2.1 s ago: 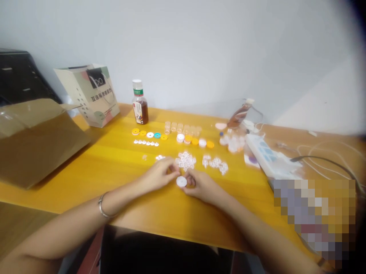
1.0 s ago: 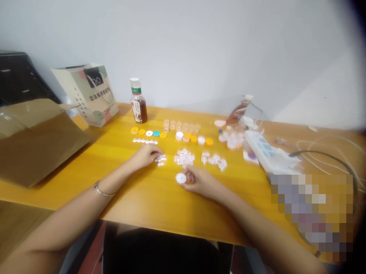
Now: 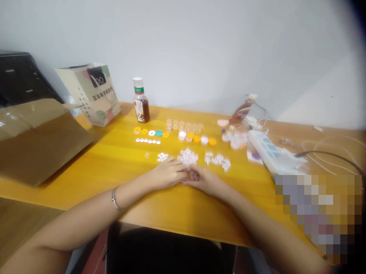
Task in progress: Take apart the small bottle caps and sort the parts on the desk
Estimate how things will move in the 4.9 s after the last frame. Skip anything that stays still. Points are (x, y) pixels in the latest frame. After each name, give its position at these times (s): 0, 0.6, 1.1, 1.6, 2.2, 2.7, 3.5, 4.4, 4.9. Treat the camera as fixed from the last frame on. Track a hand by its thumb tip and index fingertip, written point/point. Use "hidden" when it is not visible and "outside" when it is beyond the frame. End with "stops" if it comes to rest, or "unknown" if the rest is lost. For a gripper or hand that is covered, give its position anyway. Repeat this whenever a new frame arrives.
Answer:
small white plastic plug: hidden (184, 176) (184, 176) (184, 176) hidden hidden (184, 169) hidden hidden
left hand: (187, 178)/(184, 178) (161, 152)/(162, 153) (161, 157)/(160, 158) (171, 165)/(171, 164) (183, 173)/(179, 174) (182, 176)/(180, 177) (184, 173)/(183, 173) (143, 153)/(141, 154) unknown

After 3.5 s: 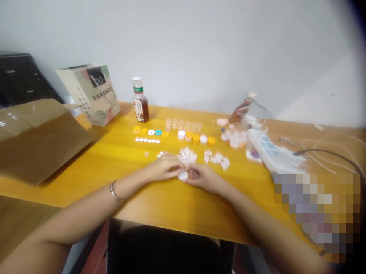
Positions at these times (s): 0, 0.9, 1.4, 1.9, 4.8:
white disc with center hole: (183, 175) (183, 175) (183, 175) (186, 172) (144, 130)
left hand: (183, 171)/(182, 172) (142, 152)/(140, 153) unknown

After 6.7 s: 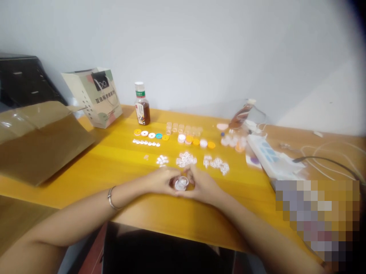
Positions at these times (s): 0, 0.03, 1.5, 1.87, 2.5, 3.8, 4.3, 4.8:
clear plastic cup: (181, 183) (182, 183) (182, 177) (182, 177) (182, 177) (182, 180) (182, 177) (188, 139)
left hand: (180, 194)/(178, 185) (180, 194)/(178, 185) (181, 187)/(187, 174) (182, 188)/(186, 176) (180, 187)/(185, 177) (180, 190)/(184, 180) (179, 189)/(184, 179) (182, 191)/(181, 182)
right hand: (180, 190)/(184, 176) (180, 190)/(184, 175) (182, 182)/(181, 171) (179, 183)/(182, 172) (182, 184)/(181, 171) (180, 186)/(181, 178) (180, 184)/(181, 175) (188, 142)/(189, 135)

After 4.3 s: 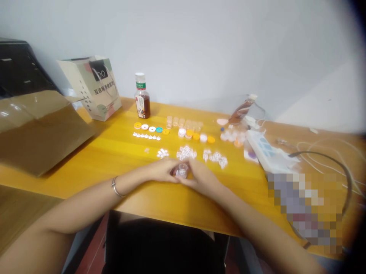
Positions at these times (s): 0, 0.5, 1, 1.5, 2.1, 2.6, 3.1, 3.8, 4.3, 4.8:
clear plastic cup: (182, 170) (189, 133) (175, 123) (170, 125) stops
white plastic holder stem: hidden (181, 173) (181, 172) (182, 173) (181, 172) (182, 171) (183, 166) (188, 153) (186, 156) (184, 158)
left hand: (179, 181)/(184, 172) (182, 183)/(181, 174) (182, 183)/(181, 173) (182, 183)/(181, 173) (182, 182)/(177, 174) (182, 181)/(177, 175) (182, 182)/(181, 174) (184, 162)/(189, 153) (184, 161)/(187, 153) (181, 163)/(188, 155)
right hand: (181, 176)/(182, 168) (190, 135)/(190, 129) (176, 127)/(178, 118) (176, 133)/(179, 135) (182, 174)/(181, 174) (184, 173)/(183, 174) (181, 170)/(183, 170) (191, 156)/(188, 156) (190, 155)/(188, 159) (187, 158)/(186, 158)

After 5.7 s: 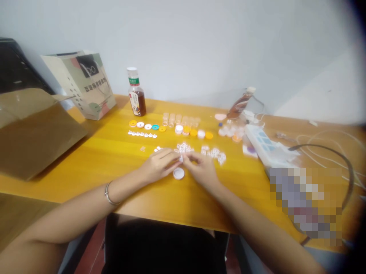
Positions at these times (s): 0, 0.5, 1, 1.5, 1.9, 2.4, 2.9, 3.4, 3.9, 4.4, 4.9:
white plastic holder stem: (181, 158) (182, 159) (181, 155) (180, 155) (173, 146) (173, 145) (182, 157) (179, 159) (181, 158) stops
small translucent plastic basket: hidden hidden (184, 155) (184, 154) (193, 147) (190, 148) hidden hidden hidden hidden hidden
left hand: (179, 163)/(182, 158) (180, 164)/(183, 158) (178, 161)/(183, 154) (177, 159)/(181, 152) (171, 153)/(174, 143) (171, 152)/(175, 143) (179, 160)/(182, 151) (178, 158)/(182, 160) (180, 158)/(181, 166) (181, 157)/(181, 166) (180, 156)/(176, 165)
right hand: (184, 158)/(178, 159) (185, 157)/(179, 160) (185, 153)/(182, 156) (186, 151)/(187, 154) (193, 146)/(193, 148) (191, 148)/(190, 148) (183, 160)/(182, 157) (181, 161)/(182, 161) (183, 157)/(186, 163) (186, 154)/(187, 161) (180, 163)/(180, 155)

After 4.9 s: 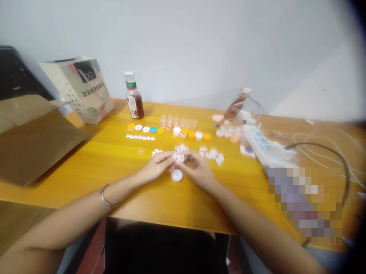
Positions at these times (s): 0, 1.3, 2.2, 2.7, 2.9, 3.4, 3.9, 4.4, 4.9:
white plastic holder stem: (178, 158) (177, 157) (171, 150) (172, 151) (177, 158) (217, 148) (217, 153) hidden hidden
left hand: (178, 157)/(174, 167) (176, 157)/(172, 167) (171, 151)/(170, 161) (172, 152)/(171, 162) (175, 156)/(175, 165) (174, 161)/(174, 165) (177, 173)/(176, 169) (174, 183)/(176, 173) (174, 182)/(175, 173)
right hand: (177, 164)/(178, 157) (178, 163)/(179, 157) (180, 155)/(179, 149) (181, 155)/(179, 148) (176, 162)/(174, 154) (218, 146)/(215, 145) (219, 154)/(220, 153) (195, 158)/(197, 157) (177, 180)/(181, 174)

